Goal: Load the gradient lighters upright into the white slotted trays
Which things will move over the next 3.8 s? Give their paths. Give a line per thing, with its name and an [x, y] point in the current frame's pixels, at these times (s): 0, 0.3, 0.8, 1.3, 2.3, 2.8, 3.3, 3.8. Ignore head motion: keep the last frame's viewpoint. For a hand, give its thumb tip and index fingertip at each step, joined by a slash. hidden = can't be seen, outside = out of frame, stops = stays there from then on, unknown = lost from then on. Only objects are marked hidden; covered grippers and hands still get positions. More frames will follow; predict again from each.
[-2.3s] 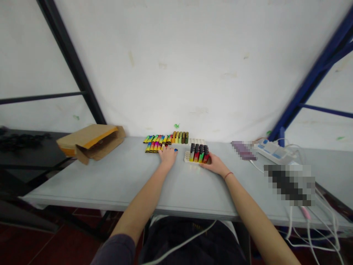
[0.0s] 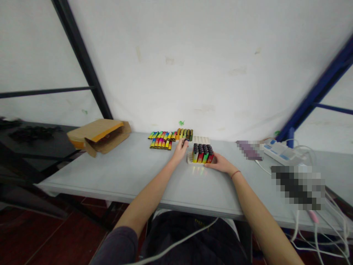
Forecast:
blue-yellow gradient lighter: [184, 144] [189, 147] stops
red-yellow gradient lighter: [170, 145] [170, 145] [170, 145] [170, 143] [180, 145] [181, 143] [179, 143] [177, 143]
left hand: [188, 141]/[187, 141] [191, 144]/[190, 142] [192, 145]/[191, 143] [173, 145]/[174, 145] [179, 141]/[182, 144] [183, 139]/[184, 143] [183, 141]/[181, 147] [179, 141]/[179, 146]

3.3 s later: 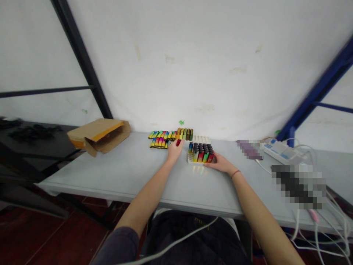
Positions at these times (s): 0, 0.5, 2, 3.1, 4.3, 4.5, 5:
red-yellow gradient lighter: [179, 143] [177, 143] [188, 145] [192, 147] stops
gray-yellow gradient lighter: hidden hidden hidden [173, 140] [181, 147] [181, 147] [178, 145]
left hand: [183, 140]/[182, 146] [179, 140]/[179, 145] [187, 141]/[188, 143] [179, 143]/[181, 137] [183, 137]/[183, 143] [178, 134]/[182, 146] [176, 139]/[178, 145]

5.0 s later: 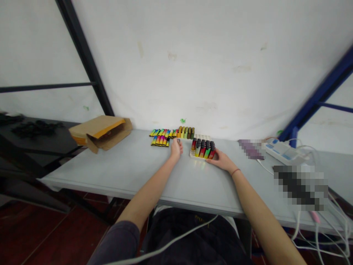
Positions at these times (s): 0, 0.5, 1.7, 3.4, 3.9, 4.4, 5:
gray-yellow gradient lighter: [179, 143] hidden [193, 147] stops

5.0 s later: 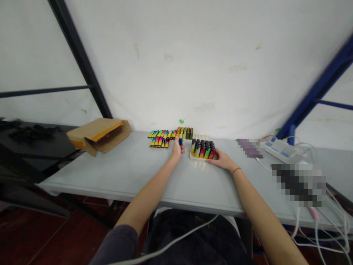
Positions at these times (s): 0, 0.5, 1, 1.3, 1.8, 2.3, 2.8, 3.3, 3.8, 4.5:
blue-yellow gradient lighter: [181, 143] [193, 149] stops
purple-yellow gradient lighter: [167, 144] [167, 144] [167, 144] [167, 143] [174, 145] [178, 143] [182, 146] [180, 144] [180, 144] [190, 143]
left hand: [179, 136]/[182, 142] [194, 147]/[195, 145] [190, 145]/[190, 141] [171, 145]/[173, 143] [173, 148]/[173, 143] [180, 145]/[180, 142] [178, 135]/[182, 141] [178, 138]/[181, 145] [178, 138]/[181, 146] [192, 142]/[191, 141]

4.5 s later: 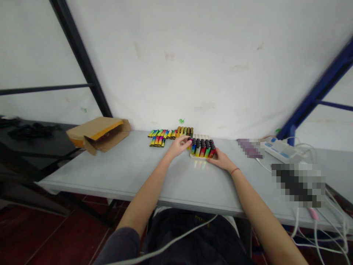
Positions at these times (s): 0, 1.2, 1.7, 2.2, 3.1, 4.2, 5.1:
white slotted tray filled with lighters: [203, 150] [213, 152] [214, 146] [215, 140] [203, 135] stops
white slotted tray: [202, 136] [202, 136] [202, 145] [192, 150] stops
purple-yellow gradient lighter: [190, 143] [204, 153] [206, 146] [207, 140] [196, 135] stops
left hand: [192, 142]/[191, 141] [195, 145]/[199, 145] [210, 153]/[209, 150] [197, 161]/[199, 158] [198, 162]/[199, 158] [168, 138]/[168, 136] [164, 146]/[161, 141]
right hand: [207, 159]/[209, 149] [215, 163]/[218, 149] unknown

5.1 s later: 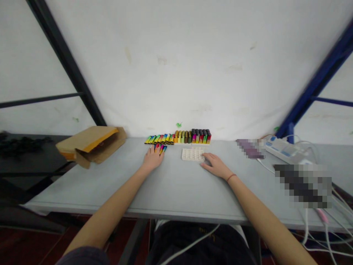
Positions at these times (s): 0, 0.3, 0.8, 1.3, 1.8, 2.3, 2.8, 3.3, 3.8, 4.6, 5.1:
white slotted tray: [193, 155] [193, 155] [194, 154] [202, 156] [201, 156] [201, 156] [201, 157] [206, 158] [204, 159] [200, 157] [201, 157]
blue-yellow gradient lighter: [164, 149] [166, 149] [174, 149] [185, 150] [181, 152] [180, 152] [187, 149] [209, 148] stops
magenta-yellow gradient lighter: hidden hidden hidden [164, 149] [164, 149] [164, 149] [164, 149] [164, 149] [164, 149] [182, 155] [187, 157]
left hand: [163, 153]/[159, 147] [165, 151]/[163, 146] [173, 150]/[174, 151] [188, 144]/[188, 150] [180, 145]/[183, 153] [178, 145]/[181, 153] [186, 142]/[189, 148] [210, 147]/[211, 144] [208, 149]/[206, 145] [182, 150]/[184, 151] [192, 158]/[185, 159]
right hand: [202, 164]/[200, 156] [202, 164]/[200, 156] [203, 164]/[201, 158] [211, 165]/[209, 160] [210, 164]/[209, 160] [210, 164]/[209, 155] stops

